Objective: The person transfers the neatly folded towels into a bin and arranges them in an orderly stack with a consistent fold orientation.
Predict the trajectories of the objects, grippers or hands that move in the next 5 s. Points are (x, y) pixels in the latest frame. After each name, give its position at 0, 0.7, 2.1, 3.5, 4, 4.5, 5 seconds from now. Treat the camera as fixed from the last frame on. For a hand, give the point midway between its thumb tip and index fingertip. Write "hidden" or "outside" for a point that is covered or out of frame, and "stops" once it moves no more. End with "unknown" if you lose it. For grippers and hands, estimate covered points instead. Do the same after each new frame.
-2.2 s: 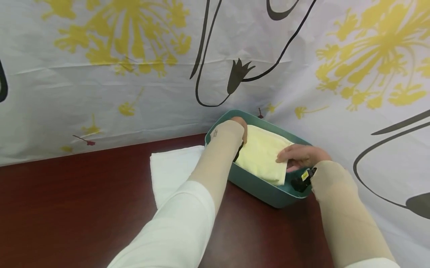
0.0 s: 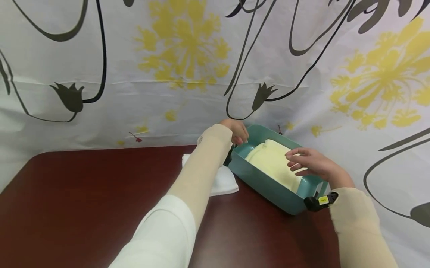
folded white towel: (220, 179) (220, 179) (220, 179) (206, 174) (202, 178) (197, 179) (197, 181)
left hand: (251, 141) (237, 142) (193, 164) (191, 175) (186, 180) (180, 183) (180, 182)
right hand: (291, 157) (269, 160) (226, 171) (230, 178) (227, 177) (221, 177) (220, 176)

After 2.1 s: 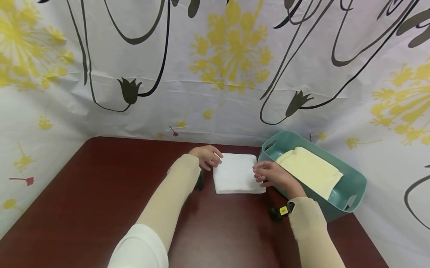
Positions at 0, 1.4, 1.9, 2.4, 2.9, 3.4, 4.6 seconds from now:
folded white towel: (237, 173) (237, 171) (233, 174) (228, 175) (228, 177) (230, 178) (229, 183)
left hand: (225, 160) (221, 171) (217, 174) stops
right hand: (257, 170) (258, 178) (255, 177) (250, 176) (248, 175) (250, 175) (250, 180)

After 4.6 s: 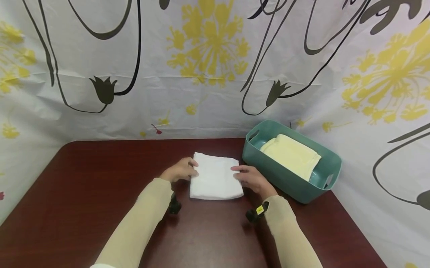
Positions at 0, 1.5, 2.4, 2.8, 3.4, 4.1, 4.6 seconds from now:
folded white towel: (216, 177) (239, 148) (268, 143) (280, 143) (291, 144) (299, 146) (296, 147)
left hand: (202, 171) (221, 135) (251, 128) (265, 126) (279, 126) (289, 128) (288, 129)
right hand: (236, 172) (266, 143) (295, 141) (308, 142) (319, 145) (327, 152) (323, 152)

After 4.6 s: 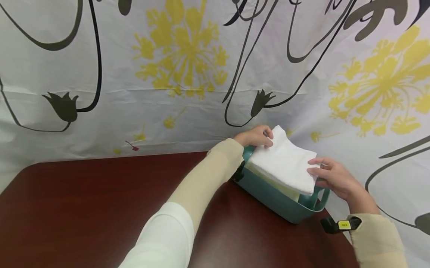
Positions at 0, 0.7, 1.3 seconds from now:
right hand: (311, 166) (305, 163) (300, 165)

